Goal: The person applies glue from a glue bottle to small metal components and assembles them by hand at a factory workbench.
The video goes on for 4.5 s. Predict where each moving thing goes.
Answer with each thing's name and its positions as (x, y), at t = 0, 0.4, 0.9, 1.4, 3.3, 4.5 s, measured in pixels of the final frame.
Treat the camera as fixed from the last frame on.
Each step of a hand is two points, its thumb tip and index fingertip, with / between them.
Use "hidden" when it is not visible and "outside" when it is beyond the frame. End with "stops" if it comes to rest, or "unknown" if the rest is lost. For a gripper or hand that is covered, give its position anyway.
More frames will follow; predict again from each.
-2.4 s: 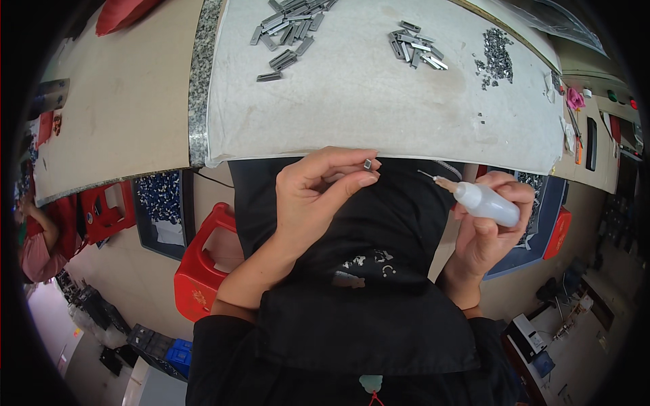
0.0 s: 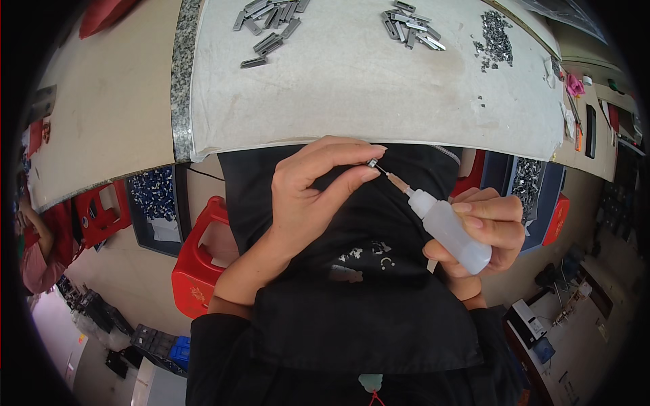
translucent glue bottle with needle tip: (452, 233) (452, 233) (517, 159) (504, 110) (489, 135) (481, 133)
rectangular silver metal tube: hidden (374, 162) (338, 147) (351, 151) (353, 155) (363, 155)
right hand: (410, 259)/(466, 219) (414, 259)/(467, 219) (499, 159)/(518, 139) (488, 106)/(490, 103) (476, 128)/(482, 120) (465, 129)/(472, 120)

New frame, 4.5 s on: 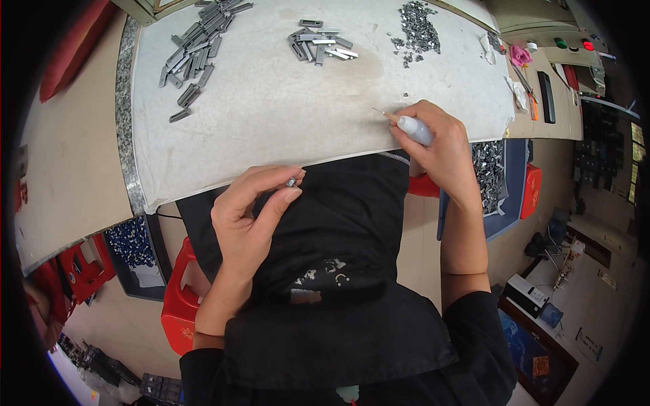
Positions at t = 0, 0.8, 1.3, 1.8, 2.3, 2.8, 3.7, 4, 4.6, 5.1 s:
translucent glue bottle with needle tip: (414, 130) (365, 158) (364, 154) (354, 163) (372, 183) (366, 187) (358, 189) (375, 177) (368, 171) (362, 178)
rectangular silver metal tube: (291, 182) (310, 173) (312, 180) (318, 203) (306, 178) (316, 180) (317, 185) (313, 168) (309, 171) (315, 186)
tiny metal end cap: hidden (323, 142) (323, 155) (323, 169) (323, 183) (316, 182) (313, 187) (307, 170) (303, 172) (310, 188)
left hand: (294, 192)/(294, 172) (315, 187)/(316, 161) (314, 189)/(313, 165) (316, 198)/(318, 181) (305, 188)/(303, 166) (309, 188)/(312, 166) (309, 190)/(312, 172) (306, 180)/(313, 160) (303, 177)/(309, 162) (305, 184)/(305, 173)
right hand: (397, 130)/(403, 119) (327, 150)/(336, 141) (326, 151)/(331, 145) (331, 167)/(327, 165) (334, 185)/(335, 174) (328, 189)/(333, 175) (330, 192)/(330, 173) (334, 176)/(334, 163) (327, 176)/(328, 168) (320, 186)/(322, 179)

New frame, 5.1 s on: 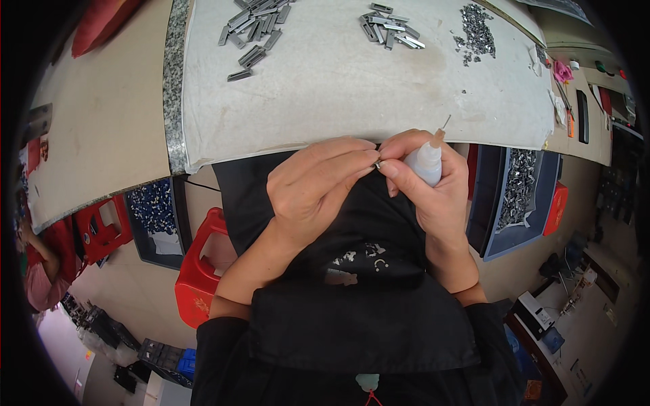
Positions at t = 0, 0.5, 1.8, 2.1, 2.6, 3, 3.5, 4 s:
translucent glue bottle with needle tip: (425, 163) (427, 157) (440, 152) (433, 154) (423, 151) (421, 169) (411, 163) (420, 148)
rectangular silver metal tube: (377, 164) (380, 160) (382, 142) (385, 149) (377, 148) (372, 157) (362, 151) (371, 142)
tiny metal end cap: (378, 164) (381, 160) (383, 142) (385, 148) (379, 148) (373, 156) (364, 151) hidden
left hand: (366, 161)/(370, 150) (369, 164)/(371, 153) (374, 151)/(367, 131) (376, 153)/(371, 141) (366, 153)/(370, 135) (364, 159)/(371, 143) (355, 151)/(363, 141) (358, 142)/(363, 122)
right hand: (383, 165)/(385, 159) (386, 160)/(387, 156) (399, 144)/(402, 134) (396, 148)/(395, 144) (387, 149)/(386, 146) (378, 161)/(381, 154) (369, 155)/(373, 150) (385, 143)/(388, 134)

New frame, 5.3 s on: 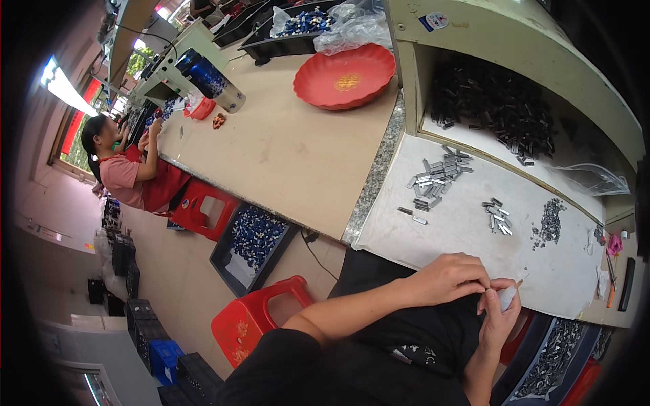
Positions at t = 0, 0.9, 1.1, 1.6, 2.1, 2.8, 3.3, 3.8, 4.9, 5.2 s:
translucent glue bottle with needle tip: (506, 297) (499, 313) (508, 323) (485, 333) (482, 332) (483, 333) (482, 334) (481, 334) (493, 331) (490, 330)
left hand: (478, 289)/(482, 281) (452, 279)/(458, 267) (452, 280)/(458, 271) (451, 286)/(461, 277) stops
right hand: (489, 289)/(494, 284) (484, 319)/(506, 301) (490, 330)/(518, 318) (456, 339)/(494, 328) (453, 339)/(492, 326) (451, 341)/(491, 326) (450, 342)/(491, 326) (449, 342)/(489, 327) (470, 338)/(505, 326) (466, 337)/(501, 325)

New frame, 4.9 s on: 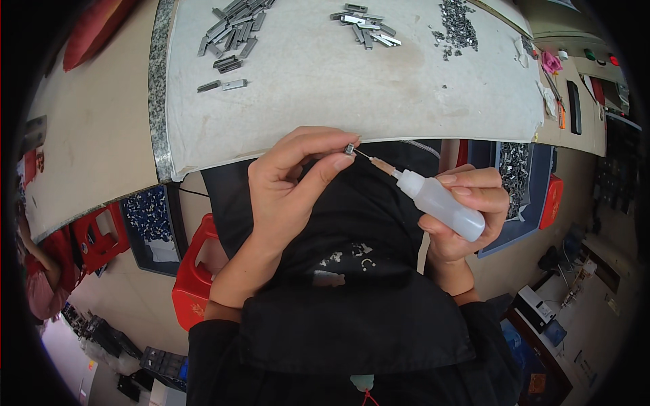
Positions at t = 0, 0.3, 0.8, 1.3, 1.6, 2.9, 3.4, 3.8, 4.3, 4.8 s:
translucent glue bottle with needle tip: (443, 206) (437, 204) (486, 112) (465, 93) (462, 91) (471, 85) (474, 84) (469, 82) (474, 87) (415, 152)
rectangular silver metal tube: (349, 149) (349, 148) (326, 144) (332, 145) hidden hidden (332, 146) (333, 146) (335, 145) (349, 150)
tiny metal end cap: (444, 86) (444, 86) (444, 86) hidden hidden (446, 78) (446, 78) (445, 79) (445, 82) (358, 150)
left hand: (344, 162)/(350, 139) (344, 160)/(350, 138) (326, 156)/(328, 134) (329, 157)/(333, 135) unknown
right hand: (409, 227)/(460, 192) (402, 226)/(453, 192) (466, 112)/(480, 97) (449, 88)/(456, 83) (449, 87)/(459, 84) (456, 84)/(460, 78) (456, 81)/(458, 77) (453, 81)/(456, 73) (450, 85)/(455, 79) (372, 159)/(377, 144)

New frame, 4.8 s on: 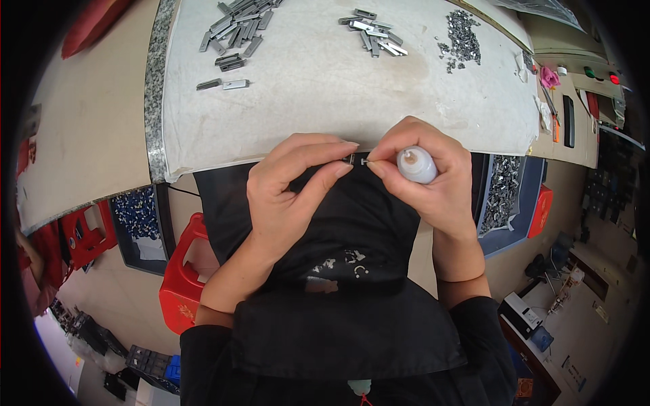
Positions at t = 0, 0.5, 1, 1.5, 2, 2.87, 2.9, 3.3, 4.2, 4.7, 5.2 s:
translucent glue bottle with needle tip: (416, 164) (410, 166) (409, 170) (405, 171) (408, 172) (404, 169) (404, 169) (408, 164) (399, 164) (385, 153) (376, 171)
rectangular silver metal tube: (350, 158) (354, 161) (354, 163) (353, 164) (353, 158) (350, 169) (350, 170) (351, 156) (345, 149) (336, 144) (325, 160)
tiny metal end cap: (364, 161) (358, 161) (358, 159) (356, 164) (358, 157) (353, 170) (353, 170) (353, 156) (346, 148) (336, 143) (325, 160)
right hand: (374, 169)/(379, 155) (369, 168)/(372, 154) (369, 170)/(372, 154) (367, 171)/(371, 156) (363, 170)/(369, 152) (357, 166)/(361, 165) (357, 165)/(361, 164) (364, 157)/(370, 149) (350, 161)/(356, 149) (342, 151)/(345, 141) (331, 163)/(335, 156)

